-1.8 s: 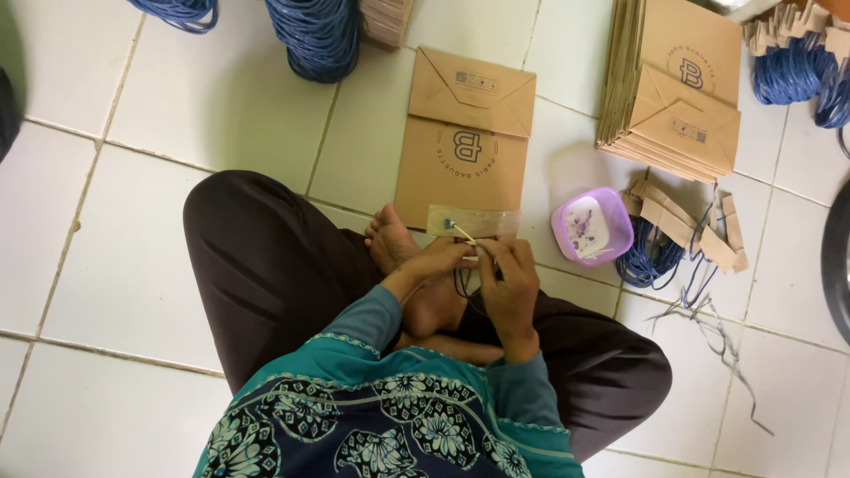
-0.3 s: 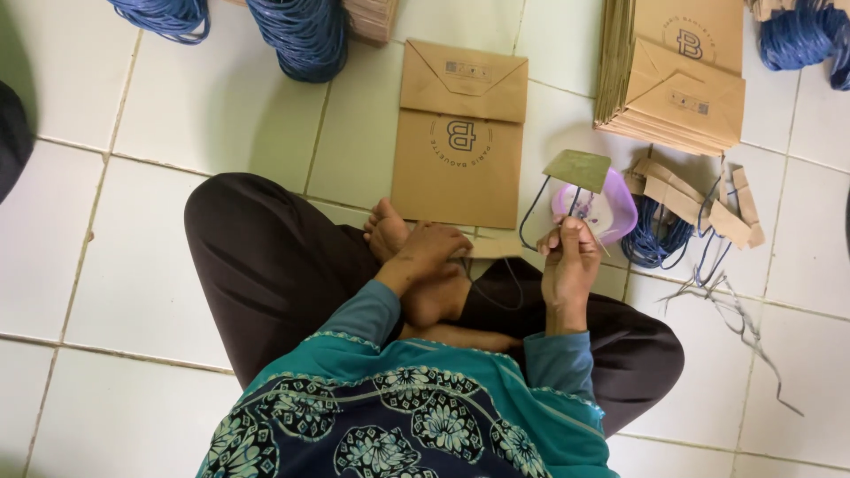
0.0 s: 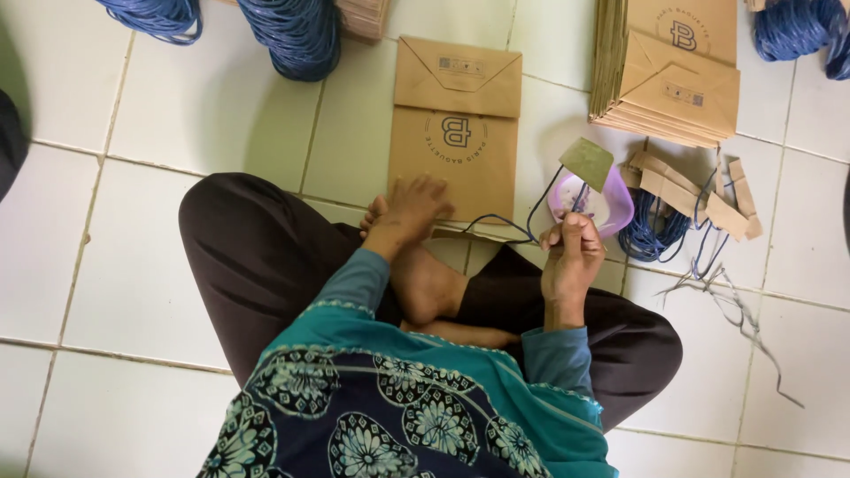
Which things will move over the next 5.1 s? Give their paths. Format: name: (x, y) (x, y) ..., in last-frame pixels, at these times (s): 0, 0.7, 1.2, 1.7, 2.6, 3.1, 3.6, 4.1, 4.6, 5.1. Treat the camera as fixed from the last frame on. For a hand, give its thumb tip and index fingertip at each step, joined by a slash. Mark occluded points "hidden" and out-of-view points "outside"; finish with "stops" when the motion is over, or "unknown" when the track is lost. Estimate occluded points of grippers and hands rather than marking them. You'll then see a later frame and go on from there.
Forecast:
brown paper bag with logo: (456, 130) (463, 114) (462, 94) (464, 89) stops
blue cord handle with paper strip: (584, 169) (572, 164) (455, 198) (474, 176) (473, 184) stops
left hand: (437, 221)/(456, 202) (445, 196)/(452, 172) (452, 153)/(453, 152) (457, 156)/(458, 153) (459, 169)/(455, 166) stops
right hand: (572, 217)/(561, 218) (560, 219)/(550, 220) (471, 238)/(474, 240) (480, 206)/(483, 221) (495, 198)/(500, 191) (495, 198)/(498, 193) (495, 196)/(500, 192) (494, 198)/(500, 193) (453, 205)/(458, 191) (452, 204)/(455, 194)

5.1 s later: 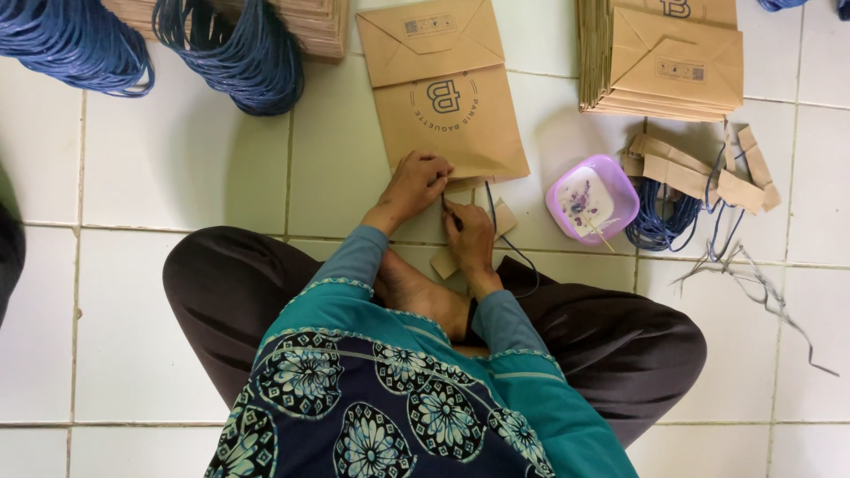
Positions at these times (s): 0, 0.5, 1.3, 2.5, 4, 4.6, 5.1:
blue cord handle with paper strip: (467, 189) (467, 190) (469, 190) (466, 196) (499, 204) stops
blue cord handle with paper strip: (473, 244) (473, 244) (473, 244) (473, 244) (493, 234) (541, 263) (531, 230)
left hand: (447, 182)/(445, 178) (445, 184)/(444, 180) (445, 184)/(444, 180) (466, 180)/(466, 167) (499, 184)/(511, 158) (501, 250)/(527, 224) (493, 218)/(518, 214)
right hand: (444, 215)/(445, 203) (446, 217)/(445, 205) (446, 221)/(445, 205) (468, 195)/(470, 188) (520, 258)/(519, 252) (551, 271)/(551, 261) (600, 221)/(604, 222)

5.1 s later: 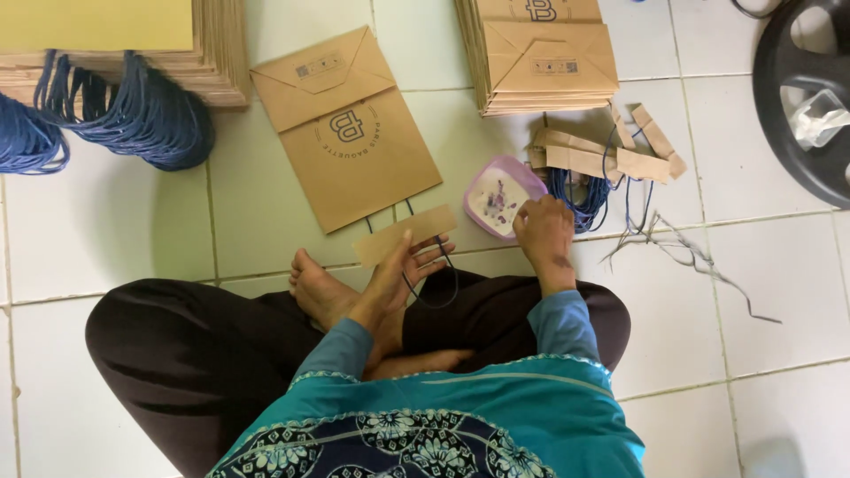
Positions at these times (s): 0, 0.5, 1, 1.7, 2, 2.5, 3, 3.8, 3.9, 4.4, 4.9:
blue cord handle with paper strip: (404, 236) (414, 229) (407, 230) (401, 237) (400, 236) (397, 237) (389, 235) (392, 231) (389, 230) (383, 230) (396, 233)
thin wooden glue stick: (517, 219) (502, 208) (460, 225) (464, 216) (451, 223) (462, 213) (457, 222) (436, 237) (453, 227) (459, 225) (466, 218)
left hand: (408, 231)/(434, 223) (429, 238)/(442, 221) (431, 234)/(443, 218) (429, 235)/(443, 218) (426, 234)/(442, 223) (423, 234)/(441, 224) (416, 231)/(433, 217) (418, 236)/(426, 209) (415, 237)/(423, 209) (413, 237)/(422, 208) (422, 240)/(433, 215)
right hand: (520, 217)/(523, 217) (501, 214)/(499, 210) (476, 234)/(472, 227) (475, 231)/(471, 225) (464, 235)/(460, 228) (474, 228)/(472, 221) (467, 236)/(464, 230) (451, 246)/(448, 240) (464, 241)/(460, 235) (472, 237)/(467, 232) (478, 231)/(473, 227)

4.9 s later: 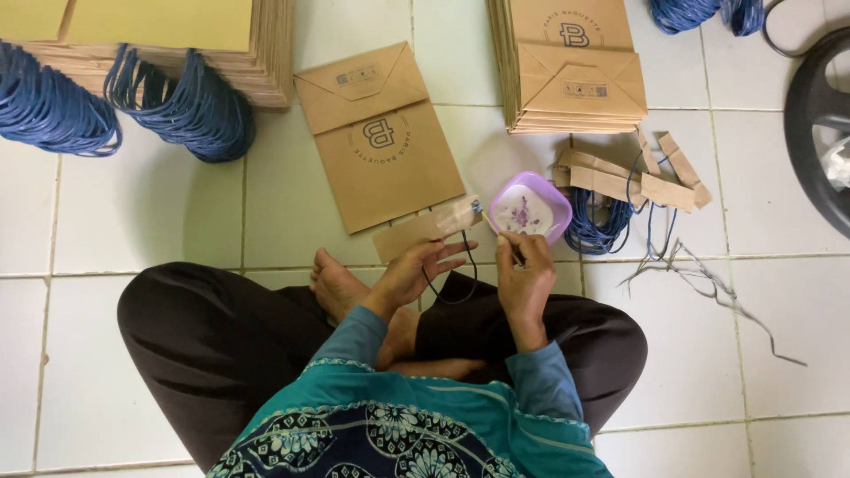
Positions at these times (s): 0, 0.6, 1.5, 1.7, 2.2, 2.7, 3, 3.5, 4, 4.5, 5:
thin wooden glue stick: (491, 224) (442, 245) (549, 218) (550, 217) (492, 229) (418, 259) (446, 246) (425, 254) (417, 255) (413, 256) (407, 259)
left hand: (445, 245)/(457, 222) (447, 246)/(459, 233) (436, 261)/(451, 232) (437, 265)/(453, 235) (441, 261)/(453, 234) (449, 264)/(463, 240) (440, 266)/(458, 227) (438, 265)/(460, 232) (445, 265)/(458, 243) (450, 262)/(464, 247) (443, 266)/(459, 253)
right hand: (501, 239)/(498, 234) (458, 249)/(456, 245) (556, 222)/(558, 219) (555, 221)/(556, 217) (506, 236)/(509, 230) (438, 263)/(434, 258) (462, 258)/(459, 251) (446, 263)/(441, 259) (437, 264)/(433, 259) (432, 263)/(428, 258) (426, 262)/(422, 259)

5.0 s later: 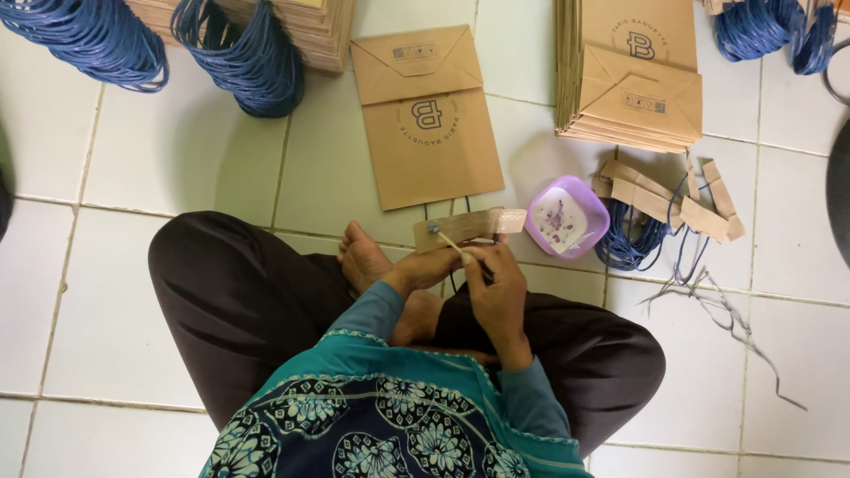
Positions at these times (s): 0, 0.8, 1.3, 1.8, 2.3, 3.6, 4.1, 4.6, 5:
thin wooden glue stick: (450, 243) (577, 236) (576, 237) (453, 241) (452, 239) (462, 228) (444, 228) (444, 231) (514, 229)
left hand: (478, 256)/(496, 246) (477, 251)/(486, 234) (482, 251)/(492, 233) (478, 256)/(485, 248) (500, 257)/(497, 250) (490, 258)/(491, 247) (481, 257)/(480, 250) (471, 262)/(475, 251) (472, 260)/(495, 236)
right hand: (469, 249)/(466, 246) (583, 243)/(583, 242) (584, 244)/(585, 240) (470, 247)/(469, 240) (470, 247)/(468, 240) (480, 239)/(476, 233) (459, 242)/(457, 234) (461, 245)/(460, 236) (531, 244)/(531, 239)

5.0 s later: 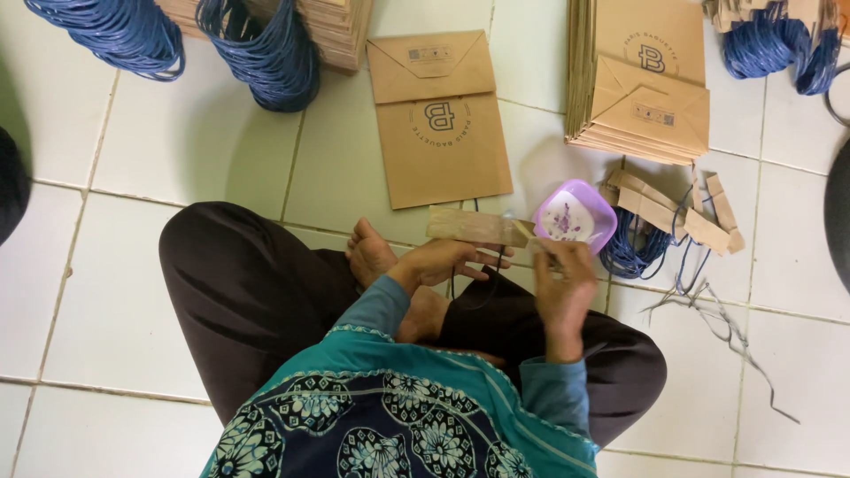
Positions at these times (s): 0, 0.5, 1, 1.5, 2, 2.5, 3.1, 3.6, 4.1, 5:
blue cord handle with paper strip: (479, 228) (472, 217) (551, 195) (478, 208) (473, 201) (466, 207) (464, 208) (462, 189) (441, 178) (440, 178)
thin wooden glue stick: (525, 231) (573, 259) stops
left hand: (481, 260)/(504, 238) (480, 244)/(491, 221) (441, 209)/(441, 174) (446, 180)/(445, 176) (447, 193)/(445, 188) (450, 201)/(446, 198) (447, 208)/(451, 197) (427, 182)/(438, 180) (405, 182)/(411, 181) (406, 181)/(413, 181)
right hand: (540, 246)/(541, 242) (508, 242)/(505, 236) (583, 224)/(581, 220) (510, 228)/(513, 225) (489, 214)/(494, 210) (487, 209)/(491, 206) (487, 206)/(490, 204) (501, 191)/(504, 171) (469, 186)/(467, 181) (468, 186)/(469, 183)

